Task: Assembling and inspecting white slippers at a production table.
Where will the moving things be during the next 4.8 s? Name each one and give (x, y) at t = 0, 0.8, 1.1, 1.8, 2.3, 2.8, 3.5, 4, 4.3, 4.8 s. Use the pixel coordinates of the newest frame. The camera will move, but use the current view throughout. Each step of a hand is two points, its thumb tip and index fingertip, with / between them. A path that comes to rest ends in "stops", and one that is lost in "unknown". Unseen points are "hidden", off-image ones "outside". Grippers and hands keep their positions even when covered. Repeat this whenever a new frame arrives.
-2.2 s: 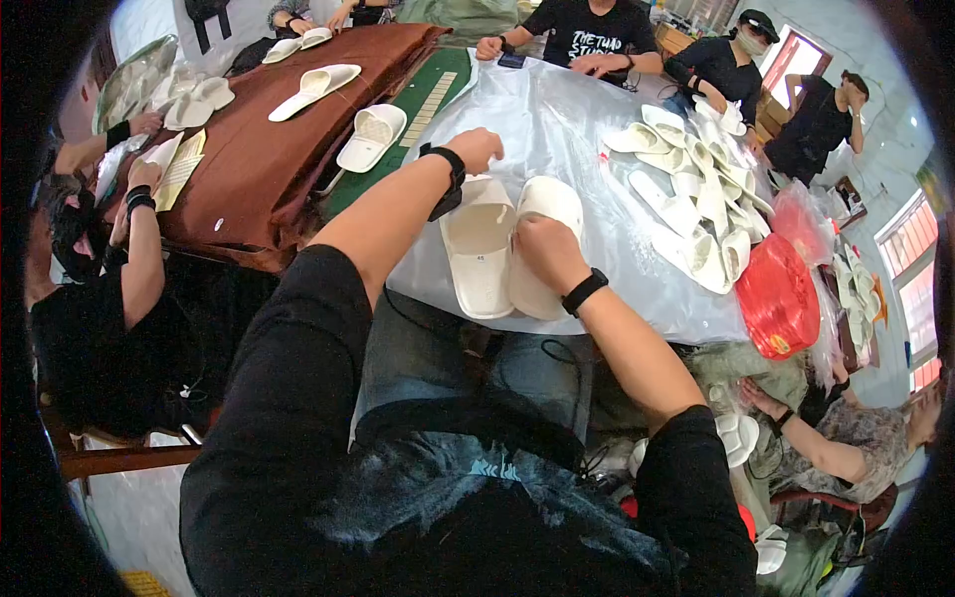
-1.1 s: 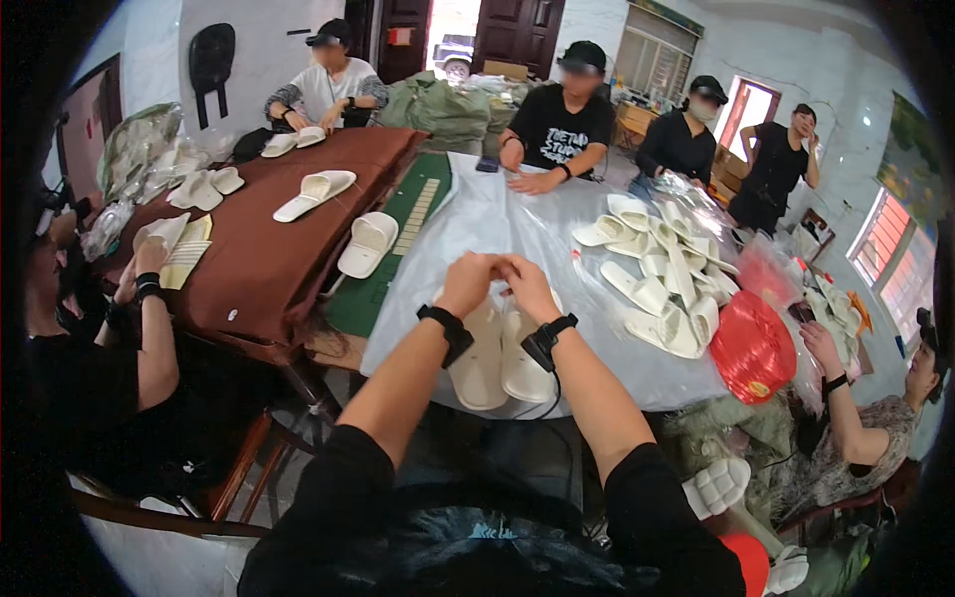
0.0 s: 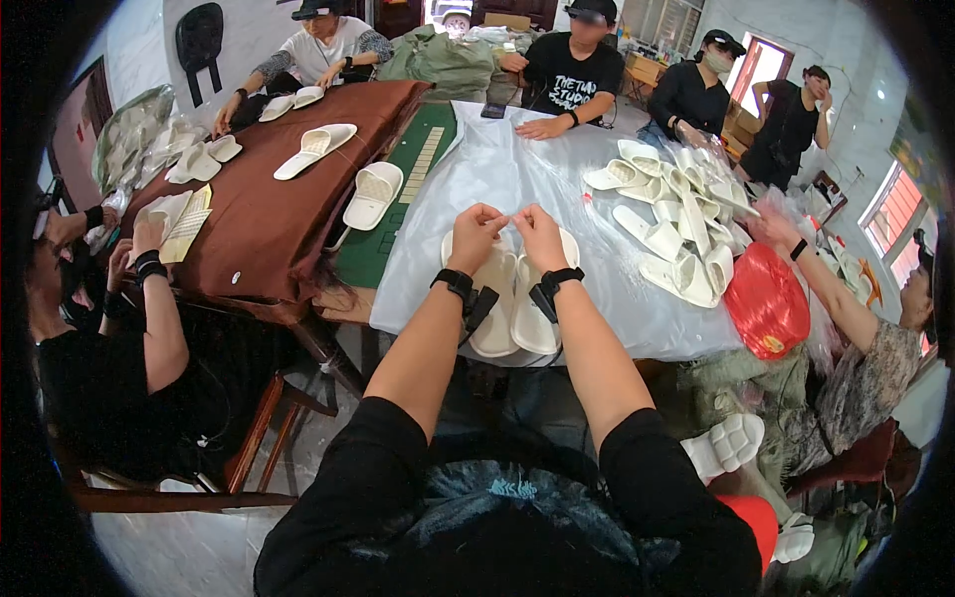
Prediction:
right hand: (516, 217)/(520, 220) (509, 225)/(512, 227) (515, 223)/(517, 224) (513, 223)/(514, 226) (509, 223)/(514, 226) (513, 223)/(514, 225) (514, 225)/(517, 227) (513, 227)/(514, 226) (519, 224)/(520, 226) (529, 217)/(533, 194)

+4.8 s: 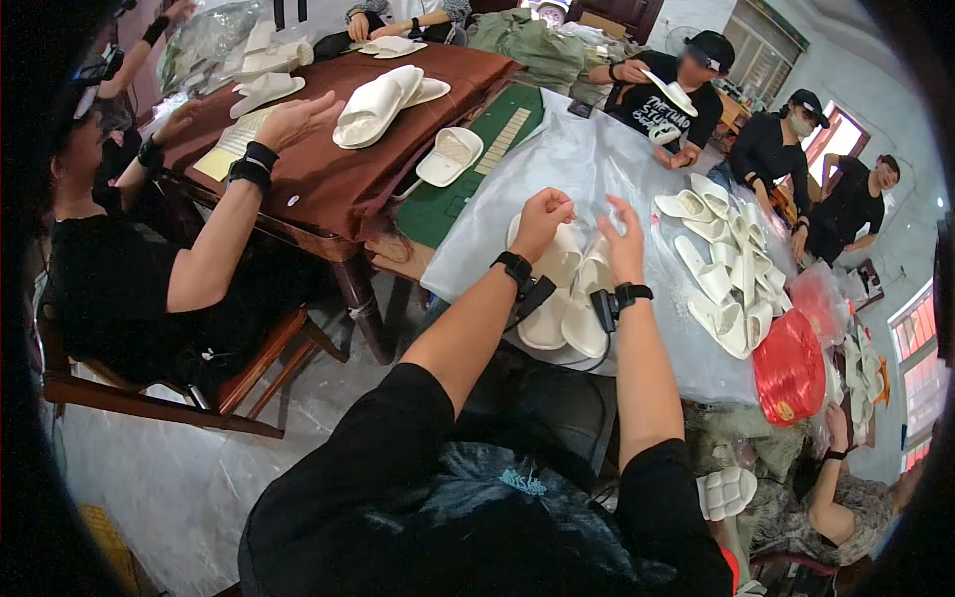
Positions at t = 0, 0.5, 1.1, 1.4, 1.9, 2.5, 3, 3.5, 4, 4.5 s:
white slipper (first pair, left foot): (546, 287) (546, 287) (608, 279) (768, 289) (806, 330) stops
white slipper (first pair, right foot): (591, 298) (591, 298) (669, 291) (801, 314) (821, 380) stops
white slipper (second pair, left foot): (367, 118) (367, 118) (367, 118) (367, 118) (367, 118) (367, 118) (367, 110) (377, 91) (569, 233) (582, 300)
white slipper (second pair, right foot): (388, 96) (388, 96) (388, 96) (388, 96) (388, 96) (388, 96) (392, 90) (412, 71) (629, 238) (632, 321)
left hand: (572, 205)/(570, 203) (513, 83)/(515, 84) (311, 207)/(335, 198) (429, 220)/(430, 217) (547, 256)/(544, 256) (535, 252)/(535, 229) (376, 129)/(355, 96) (369, 105)/(358, 92) (529, 243)/(534, 190) (519, 282)/(564, 265)
right hand: (600, 221)/(608, 200) (561, 313)/(556, 280) (619, 268)/(626, 276) (783, 289)/(788, 292) (780, 307)/(788, 299) (588, 336)/(576, 341) (626, 362)/(616, 369) (621, 357)/(611, 365) (672, 320)/(665, 319) (674, 345)/(669, 344)

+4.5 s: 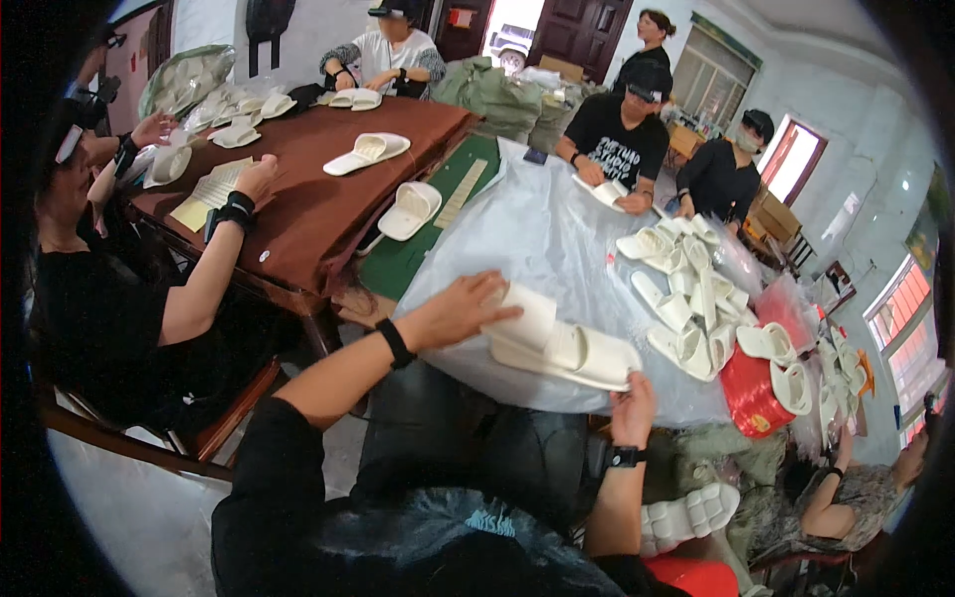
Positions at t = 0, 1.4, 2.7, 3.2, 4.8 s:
white slipper (second pair, left foot): (540, 340) (456, 321) (511, 321) (499, 325) (499, 311)
white slipper (second pair, right foot): (591, 357) (539, 302) (560, 321) (558, 332) (557, 319)
left hand: (479, 328)/(520, 309) (439, 309)/(426, 275) (515, 306)/(525, 266) (513, 315)/(529, 273) (506, 348)/(509, 341)
right hand: (637, 375)/(632, 375) (593, 318)/(591, 319) (592, 288)/(590, 291) (572, 293)/(573, 297) (546, 369)/(549, 367)

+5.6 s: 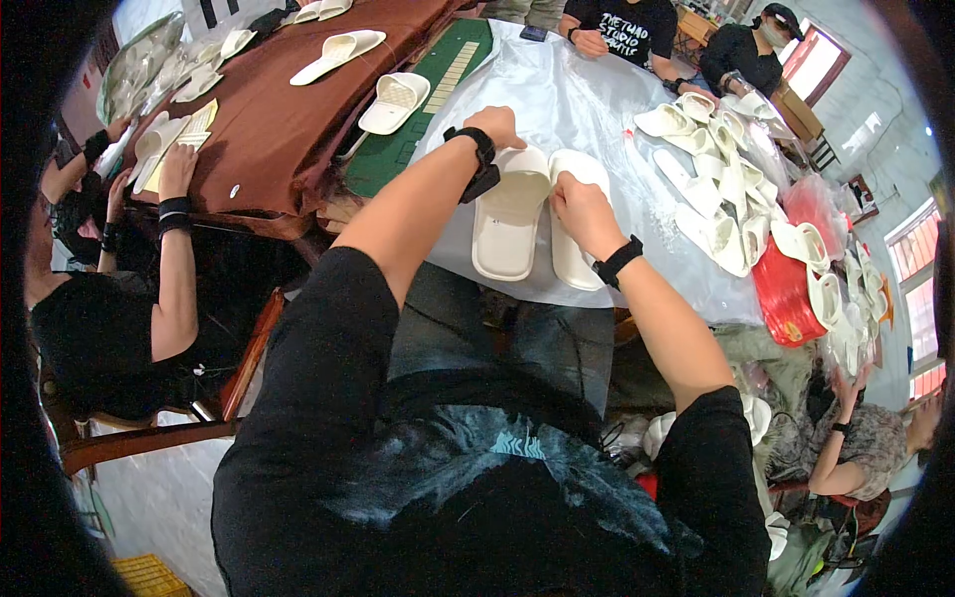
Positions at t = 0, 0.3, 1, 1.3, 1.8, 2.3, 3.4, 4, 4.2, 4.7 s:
left hand: (526, 141)/(499, 132) (517, 140)/(510, 142) (558, 144)/(572, 144) (553, 150)/(553, 147) (543, 145)/(540, 147) (533, 128)/(531, 128) (534, 141)/(532, 140) stops
right hand: (556, 197)/(561, 192) (555, 197)/(560, 193) (549, 191)/(551, 187) (555, 207)/(557, 203) (554, 147)/(549, 141) (551, 143)/(551, 133) (543, 142)/(543, 145) stops

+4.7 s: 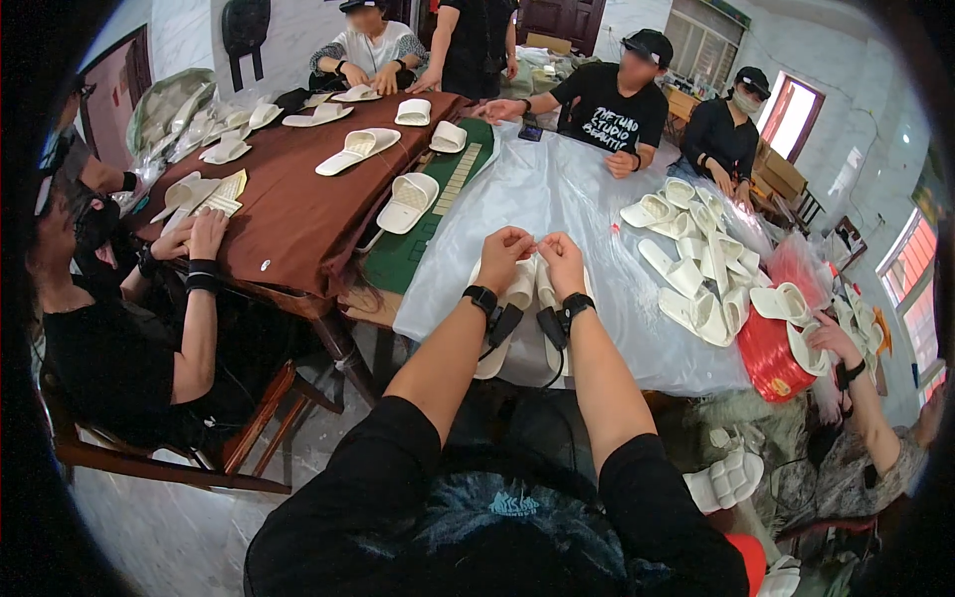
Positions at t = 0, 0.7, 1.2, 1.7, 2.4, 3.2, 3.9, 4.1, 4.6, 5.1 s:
left hand: (531, 237)/(532, 239) (529, 238)/(534, 243) (532, 239)/(537, 245) (532, 240)/(536, 245) (532, 242)/(533, 244) (533, 245)/(536, 247) (533, 243)/(535, 246) (533, 245)/(536, 247) (524, 236)/(525, 238) (525, 220)/(521, 221)
right hand: (542, 245)/(542, 248) (539, 249)/(540, 250) (540, 245)/(541, 246) (540, 248)/(542, 249) (539, 249)/(539, 248) (538, 250)/(538, 250) (539, 247)/(539, 249) (539, 248)/(538, 248) (549, 237)/(550, 231) (515, 318)/(516, 294)

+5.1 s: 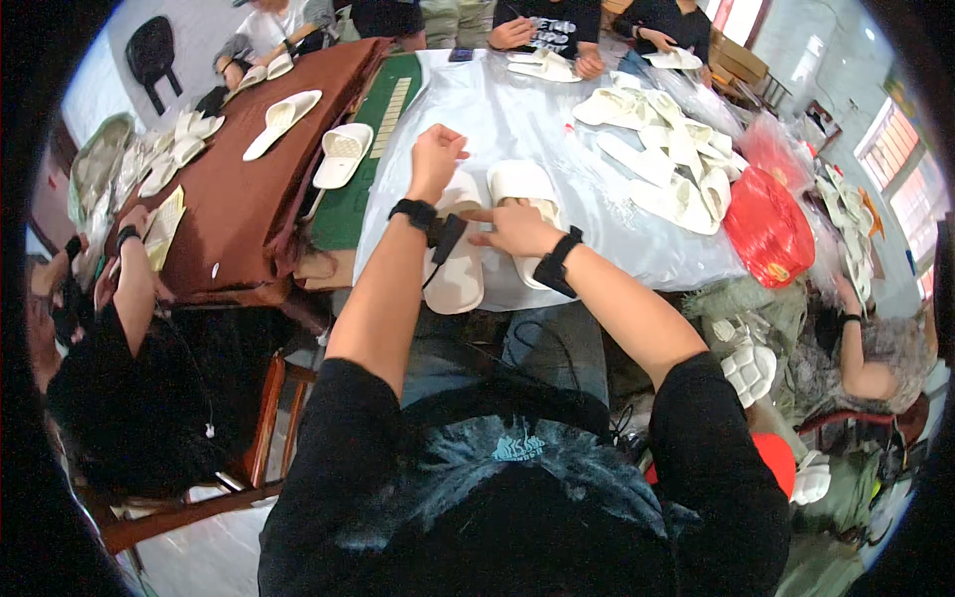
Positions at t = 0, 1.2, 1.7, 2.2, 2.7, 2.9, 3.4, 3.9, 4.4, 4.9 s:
white slipper (second pair, left foot): (455, 246) (756, 195) (764, 195) stops
white slipper (second pair, right foot): (530, 219) (793, 223) (798, 232) stops
white slipper (third pair, right foot): hidden hidden (270, 183) (308, 178) (390, 98) (505, 146) (532, 249) (528, 246) (514, 237) (516, 230)
white slipper (third pair, left foot): hidden hidden (327, 131) (327, 131) (376, 155) (385, 167) (449, 181) (468, 175) (467, 180) (444, 190)
left hand: (459, 141)/(456, 143) (448, 237)/(448, 221) (346, 206)/(343, 187) (344, 184)/(336, 149) (368, 103)/(353, 70) (494, 157)/(480, 108) (499, 210)/(502, 171) (444, 202)/(461, 162) (433, 220)/(455, 162) (411, 220)/(447, 158)
right hand: (473, 244)/(469, 219) (756, 195)/(765, 179) (607, 256)/(606, 225) (583, 282)/(582, 250) (575, 286)/(577, 250) (567, 287)/(572, 247) (558, 290)/(560, 259) (549, 300)/(550, 269) (540, 236)/(547, 192) (536, 223)/(530, 176)

